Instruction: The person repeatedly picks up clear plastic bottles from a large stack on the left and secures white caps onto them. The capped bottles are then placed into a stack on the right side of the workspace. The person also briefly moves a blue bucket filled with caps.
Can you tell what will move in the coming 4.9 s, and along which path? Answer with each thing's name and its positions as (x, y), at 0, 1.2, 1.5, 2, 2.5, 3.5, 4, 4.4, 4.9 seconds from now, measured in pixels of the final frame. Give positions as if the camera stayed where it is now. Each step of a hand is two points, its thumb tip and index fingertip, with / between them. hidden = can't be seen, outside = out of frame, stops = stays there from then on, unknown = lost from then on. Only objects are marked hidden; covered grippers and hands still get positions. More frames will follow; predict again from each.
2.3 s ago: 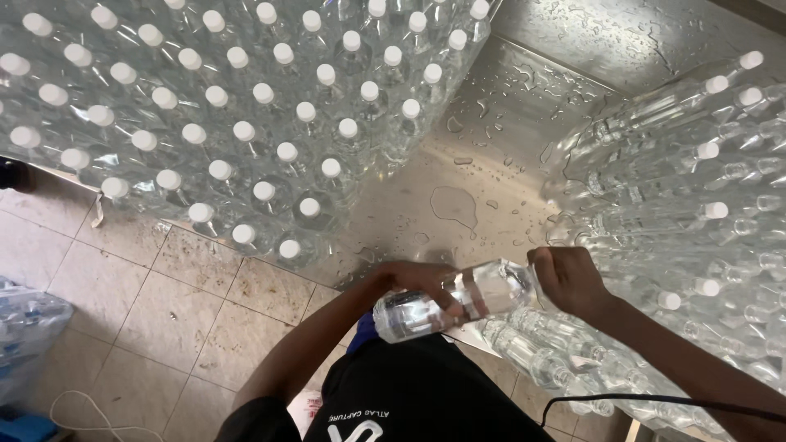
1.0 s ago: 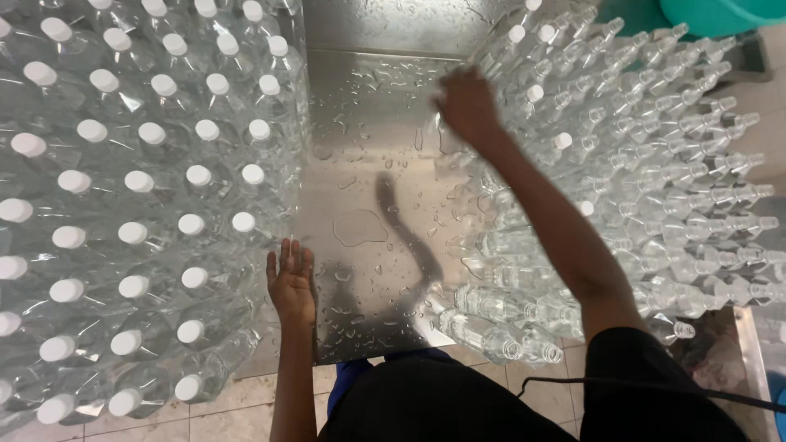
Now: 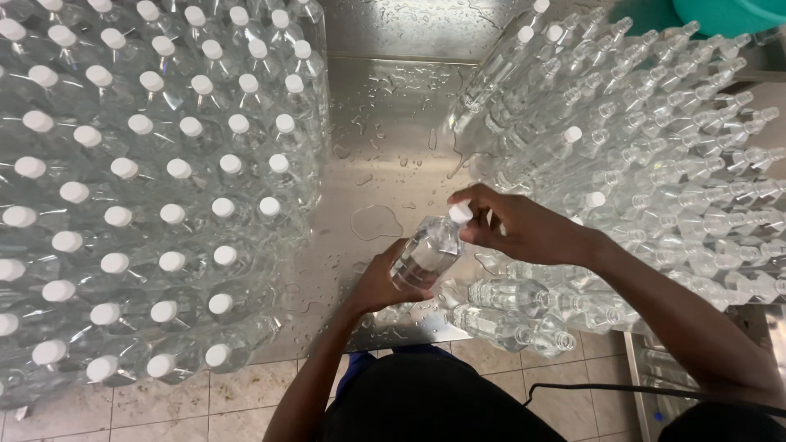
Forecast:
clear bottle with white cap: (426, 258) (416, 317) (424, 310) (389, 395) (386, 302) (290, 273) (289, 266) stops
clear bottle with white cap: (491, 80) (491, 80) (491, 80) (491, 80) (491, 80) (491, 80) (496, 76) (447, 162) (394, 272)
left hand: (430, 300)/(423, 245) (415, 347)/(419, 288) (420, 344)/(416, 283) (374, 391)/(424, 360) (398, 332)/(379, 283) (292, 287)/(301, 275) (335, 284)/(337, 274) (434, 257)/(391, 210) (410, 271)/(397, 263)
right hand: (462, 229)/(458, 207) (483, 302)/(477, 267) (475, 256)/(505, 299) (470, 397)/(481, 346) (430, 244)/(456, 261) (320, 207)/(319, 193) (507, 43)/(520, 41) (464, 140)/(468, 133) (479, 191)/(476, 187)

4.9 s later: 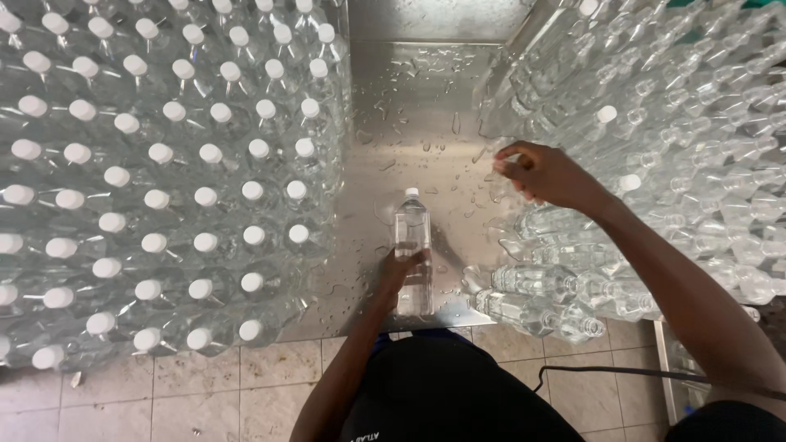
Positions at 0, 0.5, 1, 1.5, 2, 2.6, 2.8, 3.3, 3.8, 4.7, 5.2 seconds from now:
clear bottle with white cap: (413, 252) (411, 256) (430, 251) (437, 273) (440, 286) (419, 338) (426, 279) (363, 282) (317, 293) (311, 290) (311, 290)
clear bottle with white cap: (562, 141) (562, 141) (562, 141) (562, 141) (562, 141) (562, 141) (562, 141) (562, 141) (562, 141) (521, 176) (422, 247)
left hand: (429, 252)/(417, 244) (427, 258)/(413, 247) (441, 289)/(418, 232) (440, 310)/(428, 246) (431, 324)/(429, 264) (409, 359)/(448, 319) (423, 320)/(411, 266) (385, 296)/(349, 268) (331, 301)/(334, 301) (459, 260)/(427, 226) (437, 253)/(424, 238)
right hand: (501, 169)/(498, 165) (506, 198)/(503, 196) (479, 219)/(467, 189) (474, 235)/(512, 246) (491, 250)/(516, 264) (485, 316)/(511, 298) (457, 232)/(490, 257) (374, 266)/(372, 249) (328, 286)/(314, 263) (535, 157)/(550, 151) (490, 177)/(487, 163)

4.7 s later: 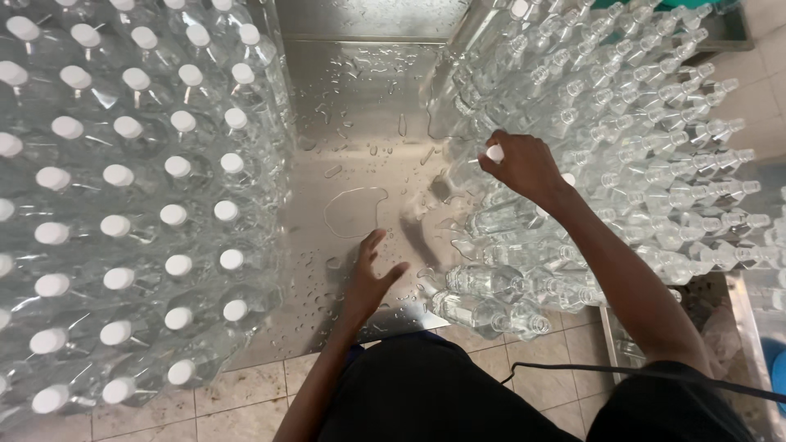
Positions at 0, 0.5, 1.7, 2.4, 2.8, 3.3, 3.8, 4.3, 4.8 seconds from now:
clear bottle with white cap: (464, 176) (373, 253) (369, 247) (353, 278) (359, 281) (388, 297) (396, 310) (392, 357) (373, 302)
left hand: (409, 264)/(377, 231) (389, 258)/(375, 243) (387, 270)/(365, 238) (371, 272)/(361, 267) (378, 297)/(368, 269) (394, 338)/(389, 288) (396, 344)/(395, 297) (386, 376)/(412, 340) (382, 320)/(358, 283)
right hand: (477, 156)/(491, 149) (432, 179)/(429, 165) (446, 207)/(441, 202) (440, 226)/(436, 219) (416, 229)/(407, 205) (428, 242)/(461, 264) (447, 258)/(480, 290) (458, 348)/(473, 306) (418, 239)/(438, 253)

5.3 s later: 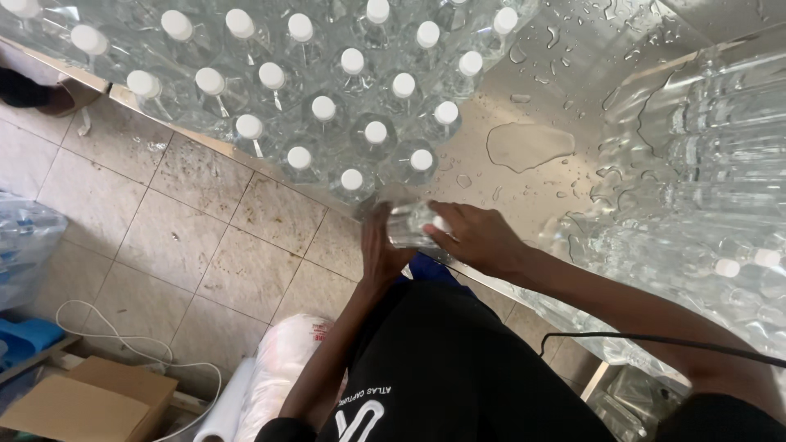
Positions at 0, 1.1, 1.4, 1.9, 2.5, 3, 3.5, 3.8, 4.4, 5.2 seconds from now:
clear bottle with white cap: (408, 225) (393, 209) stops
clear bottle with white cap: hidden (771, 50) (755, 42) (648, 125) (504, 209) (513, 205) (529, 204) (567, 207) (491, 209) (492, 201)
left hand: (418, 234)/(392, 207) (411, 245)/(395, 238) (450, 231)/(446, 220) (601, 192)/(588, 107) (521, 204)/(511, 194) (535, 203)/(526, 195) (548, 212)/(548, 190) (551, 248)/(580, 189) (509, 195)/(504, 196) (512, 194)/(499, 181)
right hand: (429, 231)/(430, 207) outside outside (713, 109)/(718, 90) (652, 193)/(656, 168) (654, 203)/(653, 185) (650, 206)/(647, 190) (687, 206)/(684, 184) (670, 227)/(665, 210) (655, 226)/(650, 213)

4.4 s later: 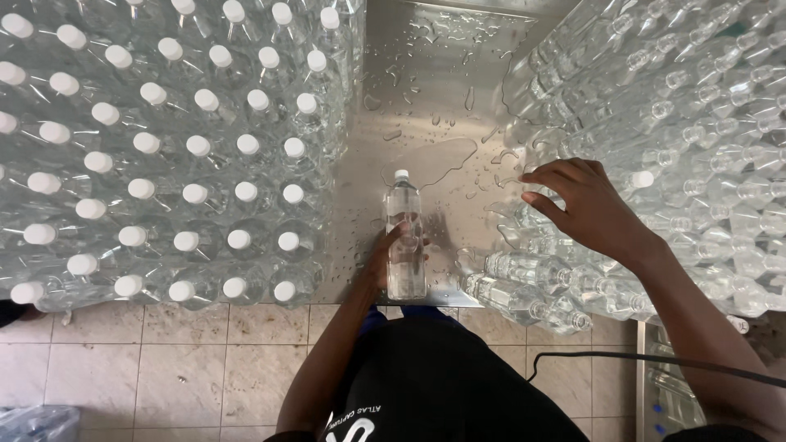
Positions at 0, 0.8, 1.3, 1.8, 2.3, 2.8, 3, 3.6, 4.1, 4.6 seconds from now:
clear bottle with white cap: (404, 239) (404, 231) (422, 229) (432, 241) (430, 265) (444, 261) (443, 274) (452, 252) (456, 259) (436, 257)
left hand: (407, 223)/(414, 221) (414, 220)/(407, 211) (426, 262)/(416, 199) (429, 281)/(429, 210) (420, 296)/(443, 235) (441, 290)/(456, 229) (432, 304)/(460, 253) (455, 281)/(464, 220) (467, 291)/(468, 228) (451, 266)/(456, 219)
right hand: (525, 199)/(521, 184) (516, 202)/(513, 190) (512, 195)/(507, 170) (523, 211)/(515, 183) (494, 259)/(495, 231) (498, 214)/(516, 235) (503, 264)/(510, 231) (508, 206)/(521, 208) (513, 205)/(535, 224) (486, 180)/(511, 207)

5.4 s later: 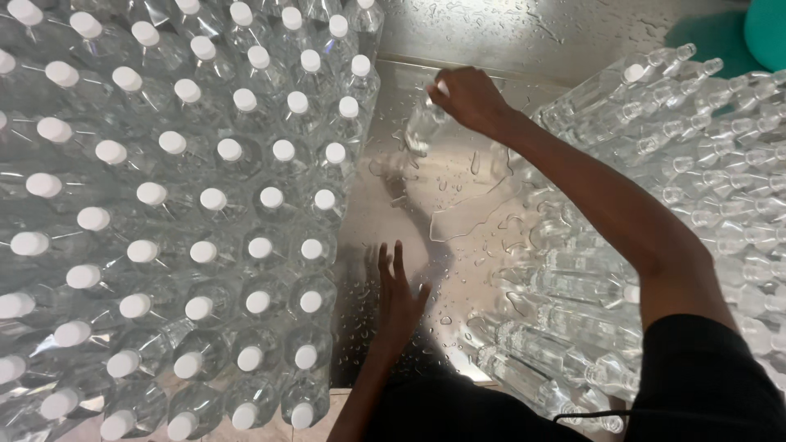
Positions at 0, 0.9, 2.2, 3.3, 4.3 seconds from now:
clear bottle with white cap: (425, 123) (398, 66) stops
clear bottle with white cap: (577, 109) (578, 98) (428, 269) (431, 275) (473, 281)
left hand: (434, 279)/(400, 243) (431, 298)/(415, 266) (446, 282)/(432, 273) (440, 298)/(432, 282) (486, 345)/(471, 278)
right hand: (425, 85)/(437, 90) (594, 44)/(612, 59) (552, 220)/(543, 203) (529, 245)/(519, 234) (489, 316)/(474, 245)

